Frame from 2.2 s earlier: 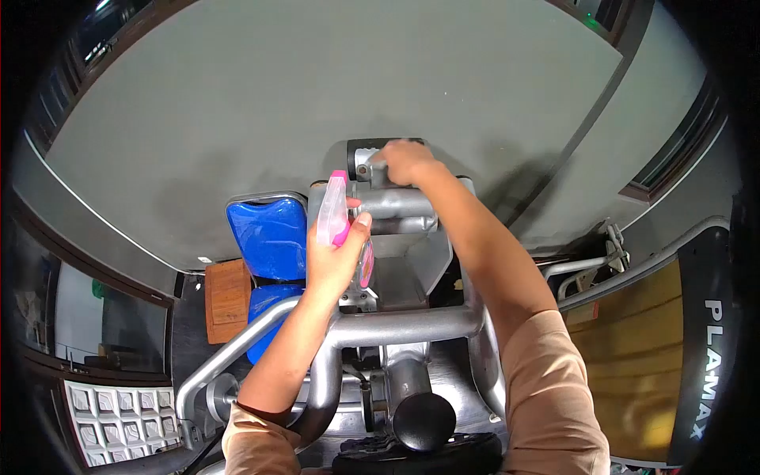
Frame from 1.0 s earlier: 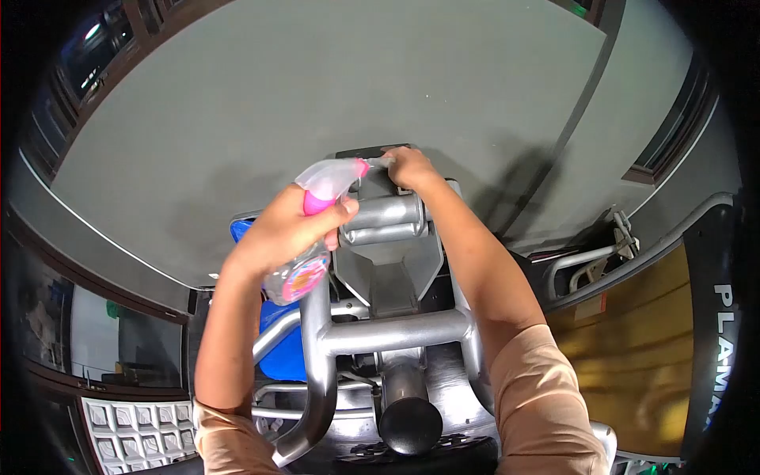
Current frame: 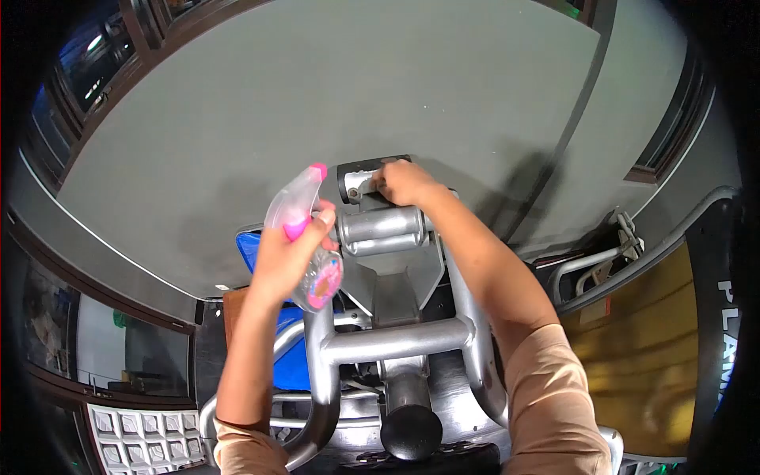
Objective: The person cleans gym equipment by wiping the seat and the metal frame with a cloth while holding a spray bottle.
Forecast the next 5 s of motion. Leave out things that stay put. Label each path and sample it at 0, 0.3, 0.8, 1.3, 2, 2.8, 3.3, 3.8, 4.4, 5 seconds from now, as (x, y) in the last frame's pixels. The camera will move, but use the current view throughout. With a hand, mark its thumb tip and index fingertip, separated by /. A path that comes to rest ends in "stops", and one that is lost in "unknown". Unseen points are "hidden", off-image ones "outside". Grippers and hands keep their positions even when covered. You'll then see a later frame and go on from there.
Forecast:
clear spray bottle with pink nozzle: (305, 240) (339, 263) (334, 265) (335, 263) (336, 263) (333, 263) (334, 263) (335, 264) (279, 287) (324, 264)
gray cleaning cloth: (373, 182) (369, 195) (368, 195) (366, 196) (369, 215) (374, 211) (369, 188) (384, 194) (399, 193) (401, 193)
left hand: (333, 213)/(332, 203) (353, 242)/(345, 220) (346, 245)/(341, 227) (345, 242)/(334, 217) (347, 245)/(331, 216) (346, 242)/(328, 211) (347, 241)/(330, 213) (348, 243)/(333, 216) (287, 267)/(303, 252) (347, 271)/(319, 272)
right hand: (385, 187)/(372, 181) (387, 199)/(372, 199) (389, 196)/(375, 190) (385, 198)/(372, 193) (386, 223)/(371, 216) (392, 214)/(375, 209) (387, 187)/(382, 182) (398, 194)/(389, 193) (406, 199)/(395, 178) (410, 201)/(399, 179)

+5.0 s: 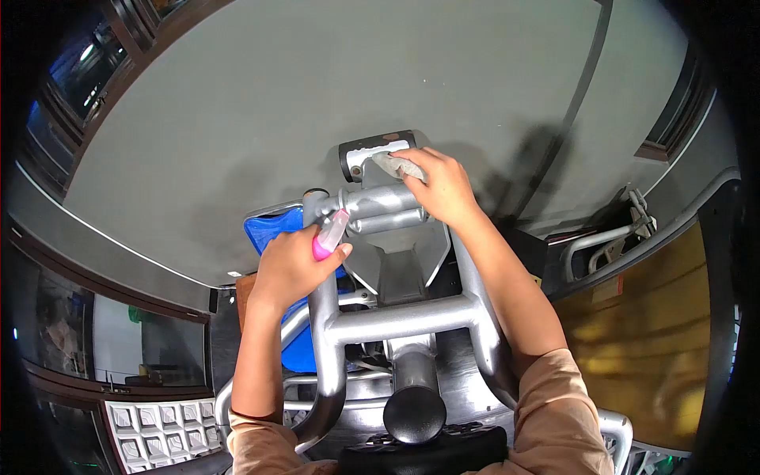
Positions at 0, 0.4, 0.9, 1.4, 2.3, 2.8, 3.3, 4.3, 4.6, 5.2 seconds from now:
clear spray bottle with pink nozzle: (324, 243) (327, 245) (269, 234) (271, 245) (317, 250) (314, 250) (314, 250) (314, 251) (315, 249) (346, 250)
gray cleaning cloth: (400, 167) (399, 168) (362, 210) (361, 205) (357, 177) (356, 192) (357, 191) (360, 192) (362, 176) (425, 129)
left hand: (347, 249)/(320, 251) (348, 249)/(321, 250) (303, 218)/(295, 218) (250, 213)/(274, 205) (308, 228)/(323, 221) (303, 230)/(320, 220) (302, 230)/(319, 221) (300, 228)/(317, 219) (307, 227)/(322, 220) (370, 256)/(337, 250)
right hand: (410, 175)/(397, 153) (409, 176)/(397, 154) (383, 211)/(363, 204) (374, 227)/(354, 226) (373, 182)/(365, 172) (369, 195)/(354, 185) (372, 195)/(356, 185) (374, 201)/(352, 195) (375, 178)/(357, 167) (429, 132)/(428, 120)

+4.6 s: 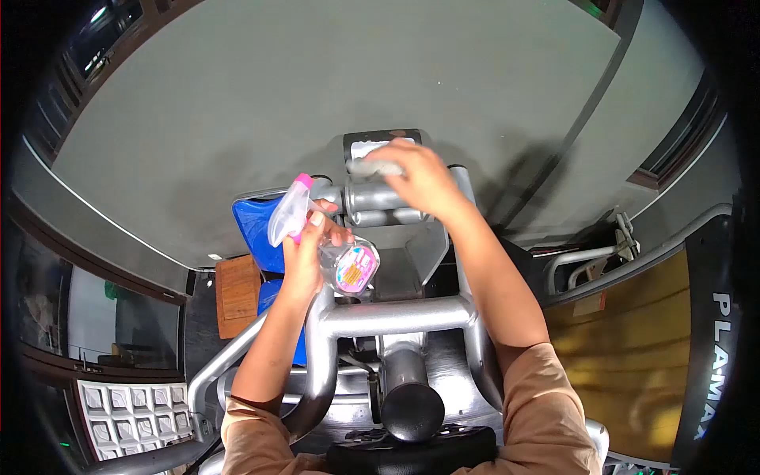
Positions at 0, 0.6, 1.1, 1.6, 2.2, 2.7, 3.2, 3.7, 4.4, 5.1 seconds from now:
clear spray bottle with pink nozzle: (321, 236) (353, 240) (358, 238) (314, 228) (291, 296) (309, 289) (312, 289) (322, 293) (325, 283) (340, 258)
gray cleaning cloth: (374, 167) (441, 129) (441, 130) (418, 140) (384, 183) (376, 196) (376, 205) (385, 191) (381, 210) (448, 161)
left hand: (317, 212)/(329, 207) (378, 248)/(343, 240) (375, 249)/(345, 234) (350, 231)/(330, 216) (325, 284)/(304, 269) (339, 284)/(314, 269) (339, 285)/(315, 268) (346, 289)/(322, 270) (347, 288)/(348, 261) (363, 268)/(365, 244)
right hand: (387, 171)/(370, 158) (444, 133)/(444, 122) (445, 134)/(443, 123) (426, 148)/(423, 132) (400, 203)/(377, 190) (393, 215)/(369, 205) (389, 220)/(372, 216) (403, 204)/(386, 194) (393, 226)/(381, 223) (453, 170)/(452, 152)

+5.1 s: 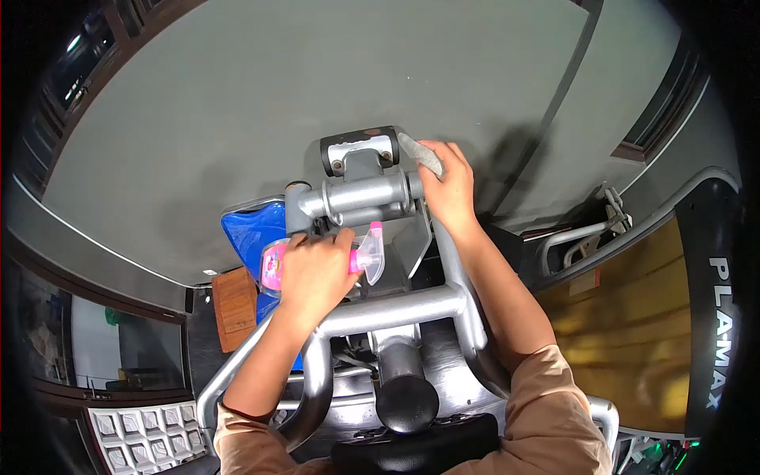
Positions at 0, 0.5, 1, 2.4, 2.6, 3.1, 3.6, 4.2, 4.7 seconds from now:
clear spray bottle with pink nozzle: (323, 260) (334, 255) (332, 261) (333, 266) (334, 269) (333, 267) (334, 266) (334, 256) (337, 241)
gray cleaning cloth: (419, 154) (413, 160) (391, 186) (380, 205) (384, 213) (382, 203) (389, 159) (418, 202) (461, 195)
left hand: (347, 267)/(345, 243) (356, 261)/(356, 237) (357, 265)/(358, 239) (357, 269)/(358, 242) (361, 266)/(358, 245) (358, 267)/(357, 243) (354, 268)/(358, 244) (359, 261)/(359, 237) (359, 246)/(356, 230)
right hand: (425, 163)/(422, 144) (418, 172)/(412, 151) (397, 208)/(386, 204) (393, 236)/(393, 229) (351, 241)/(353, 236) (389, 218)/(384, 217) (407, 158)/(384, 150) (439, 224)/(422, 218) (482, 209)/(459, 190)

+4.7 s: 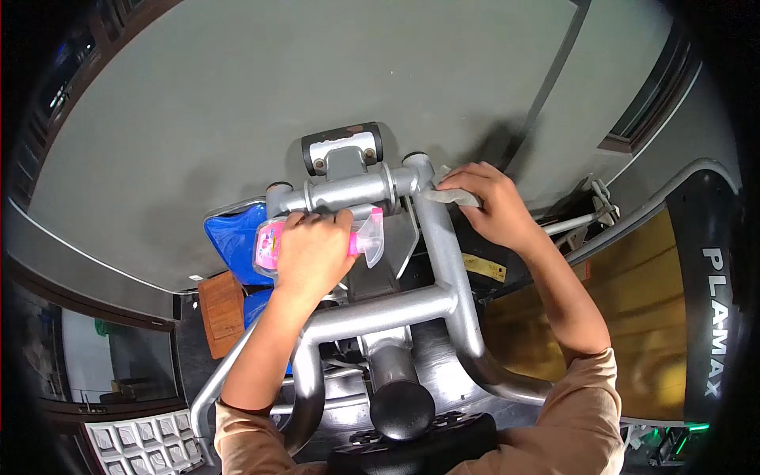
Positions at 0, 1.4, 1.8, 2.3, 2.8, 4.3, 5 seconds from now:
clear spray bottle with pink nozzle: (321, 243) (325, 249) (326, 249) (325, 241) (353, 225) (313, 249) (312, 247)
gray cleaning cloth: (449, 191) (385, 165) (381, 184) (476, 177) (457, 184) (408, 187) (394, 169)
left hand: (344, 248)/(340, 231) (356, 251)/(354, 232) (352, 253)/(351, 233) (351, 244)/(352, 226) (376, 227)/(371, 207) (337, 230)/(331, 221) (339, 230)/(335, 221)
right hand: (470, 205)/(446, 186) (399, 202)/(393, 203) (401, 212)/(383, 210) (477, 174)/(469, 154) (466, 175)/(461, 159) (424, 197)/(400, 177) (414, 176)/(396, 161)

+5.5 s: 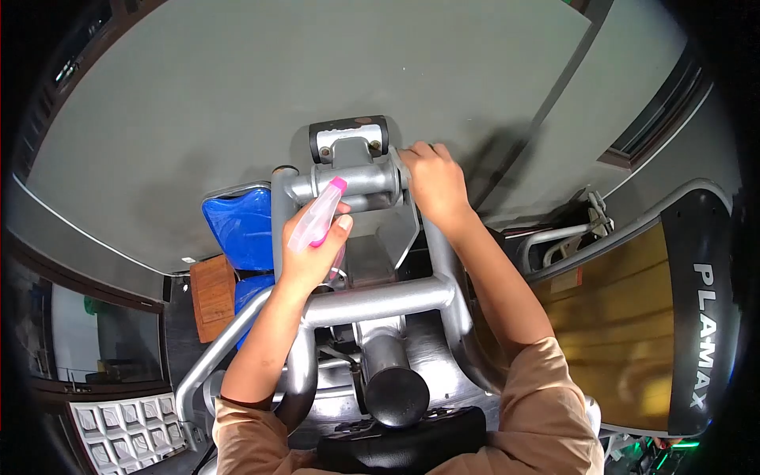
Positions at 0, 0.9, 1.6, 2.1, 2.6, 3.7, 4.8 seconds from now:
clear spray bottle with pink nozzle: (318, 230) (321, 232) (314, 234) (319, 233) (336, 238) (253, 223) (234, 214)
gray cleaning cloth: (403, 170) (414, 181) (410, 184) (403, 152) (429, 150) (408, 197) (301, 196)
left hand: (347, 219)/(343, 207) (352, 222)/(348, 211) (344, 219)/(340, 207) (351, 221)/(346, 210) (368, 230)/(361, 217) (274, 221)/(259, 228) (254, 201)/(248, 204)
right hand: (421, 176)/(404, 157) (421, 192)/(415, 178) (419, 191)/(412, 180) (411, 160)/(405, 145) (438, 155)/(431, 141) (421, 219)/(405, 199) (324, 211)/(293, 199)

